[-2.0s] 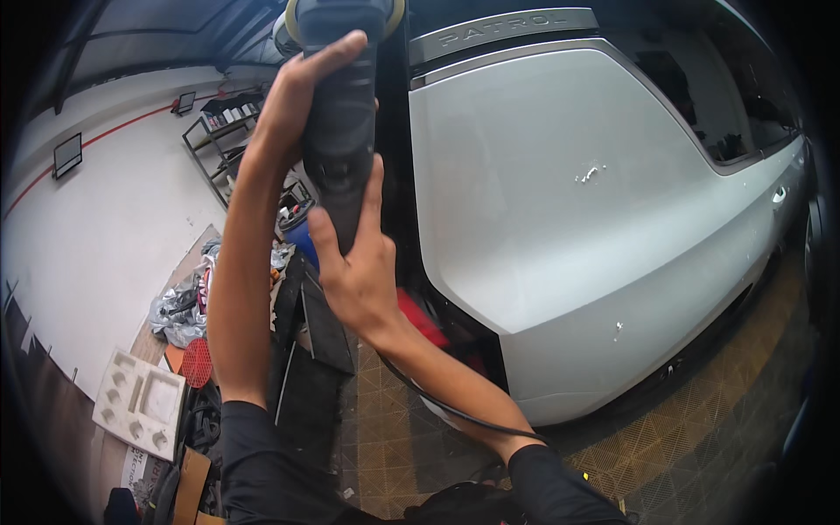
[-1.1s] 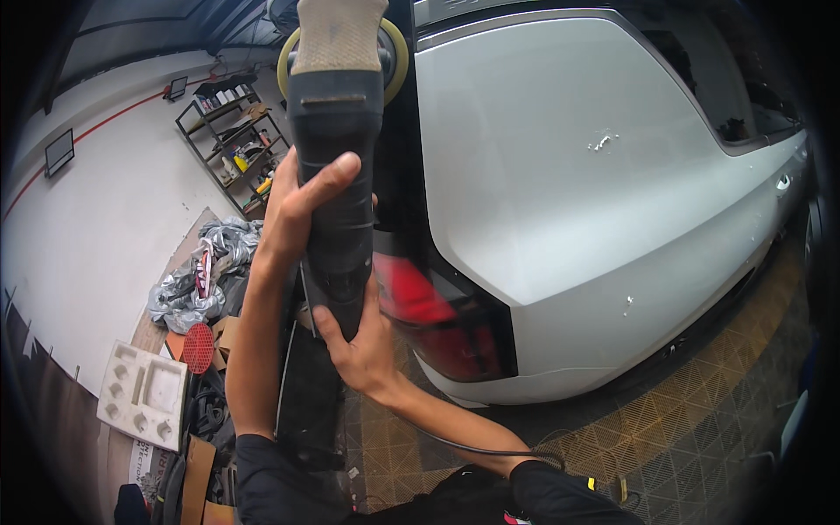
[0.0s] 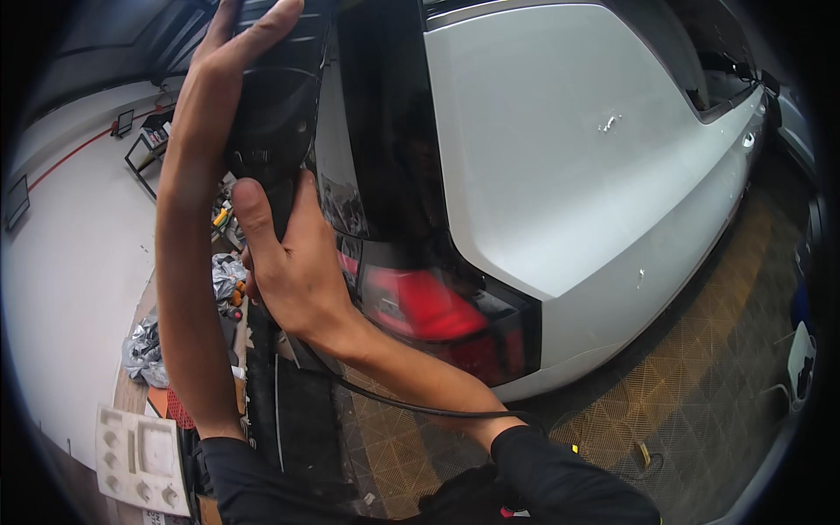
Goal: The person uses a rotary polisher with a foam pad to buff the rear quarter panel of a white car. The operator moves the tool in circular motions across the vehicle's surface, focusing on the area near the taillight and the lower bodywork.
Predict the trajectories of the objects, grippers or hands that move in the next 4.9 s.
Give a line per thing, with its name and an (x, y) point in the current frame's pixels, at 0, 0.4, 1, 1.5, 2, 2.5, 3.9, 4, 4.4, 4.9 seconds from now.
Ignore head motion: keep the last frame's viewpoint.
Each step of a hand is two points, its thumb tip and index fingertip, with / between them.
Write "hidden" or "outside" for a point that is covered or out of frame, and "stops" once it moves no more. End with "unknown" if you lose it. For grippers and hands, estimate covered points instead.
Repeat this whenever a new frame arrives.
black rotary polisher with yellow foam pad: (278, 66) (319, 88) (341, 177) (363, 250) (353, 225) (282, 95) (337, 288) (330, 275) (347, 307) (354, 310)
left hand: (241, 17)/outside (327, 125)/(270, 34) (342, 265)/(271, 141) (348, 354)/(284, 239) (349, 324)/(277, 201) (276, 156)/(225, 80) (329, 385)/(263, 278) (324, 376)/(254, 267) (334, 392)/(272, 289) (358, 395)/(284, 307)
right hand: (246, 190)/(274, 179) (256, 291)/(286, 251) (261, 357)/(271, 318) (278, 405)/(279, 368) (272, 399)/(271, 376) (252, 276)/(316, 196) (277, 416)/(292, 351) (274, 409)/(295, 342) (283, 422)/(303, 350) (320, 428)/(353, 351)

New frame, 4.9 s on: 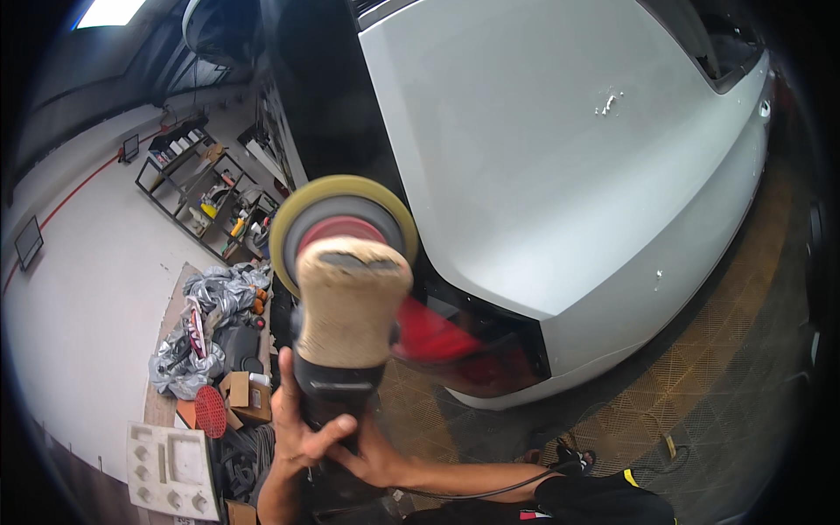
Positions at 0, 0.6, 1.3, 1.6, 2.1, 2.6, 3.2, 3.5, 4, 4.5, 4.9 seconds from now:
black rotary polisher with yellow foam pad: (344, 335) (352, 314) (363, 325) (318, 372) (508, 190) (526, 191) (527, 79) (530, 253) (571, 191) (583, 183) outside
left hand: (348, 420)/(271, 340) (389, 403)/(289, 333) (399, 404)/(299, 344) (382, 430)/(292, 402) (625, 321)/(461, 260) (632, 326)/(504, 274) (635, 298)/(503, 191) (655, 363)/(550, 277) (629, 379)/(560, 272) (637, 369)/(547, 251) (680, 56)/(402, 36)
right hand: (319, 447)/(348, 372) (379, 435)/(396, 357) (398, 438)/(405, 364) (421, 464)/(419, 380) (613, 365)/(654, 230) (632, 347)/(658, 231) (652, 307)/(702, 155) (605, 385)/(623, 279) (631, 385)/(686, 287) (640, 400)/(708, 262) (757, 97)/(719, 36)

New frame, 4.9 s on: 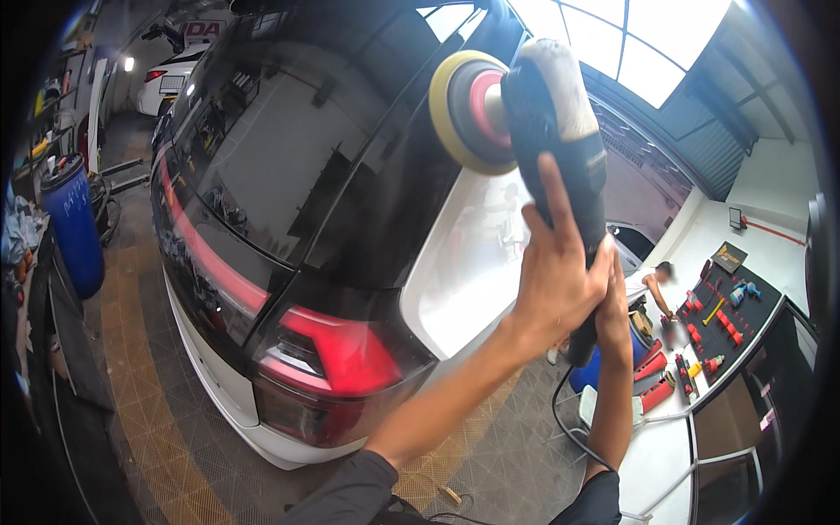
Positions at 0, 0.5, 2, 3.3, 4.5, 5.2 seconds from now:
black rotary polisher with yellow foam pad: (564, 171) (605, 98) (591, 134) (609, 169) (576, 134) (528, 296)
left hand: (603, 242)/(526, 162) (628, 124)/(577, 37) (665, 211)/(537, 136) (692, 255)/(525, 160) (644, 231)/(489, 139) (569, 430)/(437, 328)
right hand: (611, 257)/(596, 230) (640, 144)/(601, 160) (680, 234)/(657, 201) (716, 293)/(705, 244) (652, 354)/(696, 268) (546, 483)/(631, 403)

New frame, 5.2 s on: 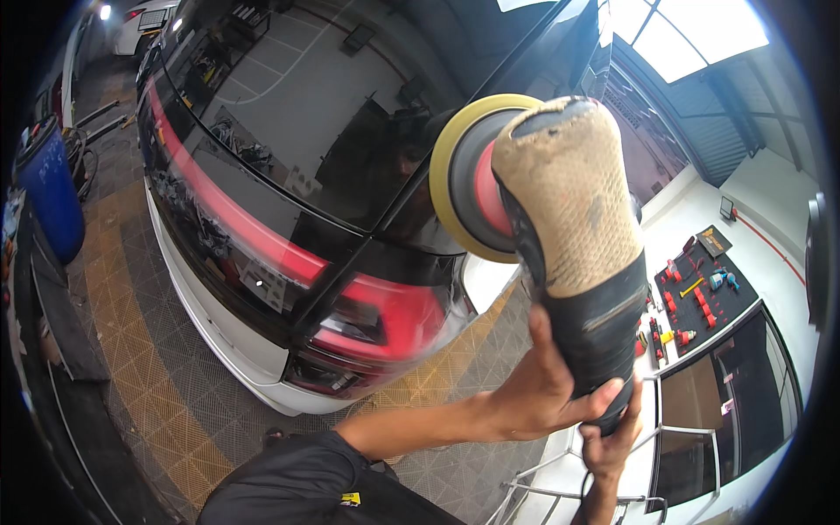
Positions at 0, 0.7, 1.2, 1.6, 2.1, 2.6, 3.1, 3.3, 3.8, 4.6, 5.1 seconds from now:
black rotary polisher with yellow foam pad: (577, 269) (491, 348) (563, 387) (490, 375) (491, 357) (489, 380) (508, 370) (523, 391) (235, 293) (236, 286) (255, 208)
left hand: (605, 389)/(521, 301) (449, 451)/(422, 365) (471, 476)/(496, 367) (406, 477)/(395, 386) (390, 462)/(383, 364) (395, 471)/(381, 376) (421, 467)/(420, 369) (433, 485)/(433, 373) (308, 421)/(241, 320) (288, 416)/(236, 315) (295, 371)/(257, 253)
right hand: (573, 430)/(640, 368) (416, 462)/(499, 417) (439, 487)/(507, 456) (375, 472)/(448, 452) (356, 467)/(451, 454) (360, 472)/(449, 469) (390, 482)/(481, 454) (397, 492)/(480, 465) (277, 456)/(315, 381) (252, 435)/(308, 371) (242, 401)/(321, 331)

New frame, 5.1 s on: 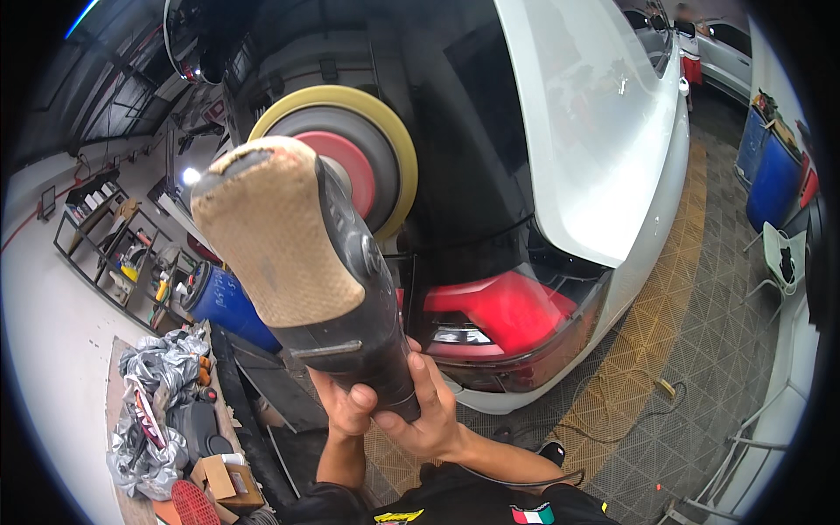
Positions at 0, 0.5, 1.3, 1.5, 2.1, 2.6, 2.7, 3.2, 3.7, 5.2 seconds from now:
black rotary polisher with yellow foam pad: (322, 282) (348, 317) (331, 287) (321, 304) (334, 265) (326, 199) (331, 241) (390, 337) (386, 203) (356, 104)
left hand: (365, 396)/(351, 307) (396, 421)/(396, 341) (345, 369)/(391, 302) (331, 403)/(395, 311) (340, 351)/(421, 286) (276, 279)/(406, 209) (301, 317)/(420, 244) (399, 415)/(479, 339) (335, 281)/(449, 205) (240, 126)/(378, 87)
right hand: (372, 420)/(414, 354) (408, 443)/(439, 382) (464, 459)/(480, 405) (473, 456)/(474, 424) (480, 449)/(496, 401) (473, 436)/(491, 377) (483, 446)/(497, 392) (543, 468)/(547, 433) (543, 442)/(569, 370) (541, 424)/(553, 318)

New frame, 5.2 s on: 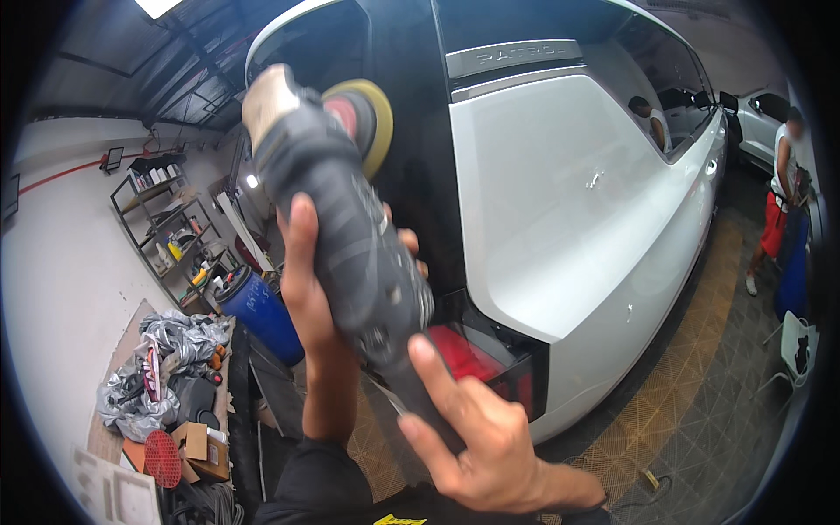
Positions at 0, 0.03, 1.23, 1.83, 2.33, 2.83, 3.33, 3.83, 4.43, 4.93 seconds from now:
black rotary polisher with yellow foam pad: (335, 210) (350, 231) (410, 279) (396, 147) (402, 111) (426, 66) (431, 33) (439, 38) (449, 80) (439, 66)
left hand: (283, 208)/(362, 192) (291, 229)/(369, 211) (411, 282)/(395, 247) (428, 146)/(363, 114) (430, 99)/(386, 89) (437, 25)/(405, 40) outside outside/(398, 2) (434, 36)/(397, 38) (411, 26)/(391, 43)
right hand: (419, 426)/(425, 346) (427, 440)/(435, 367) (546, 434)/(546, 364) (456, 369)/(465, 289) (419, 358)/(442, 277) (437, 269)/(441, 198) (449, 187)/(445, 141) (457, 195)/(463, 139) (505, 252)/(497, 180) (504, 254)/(502, 170)

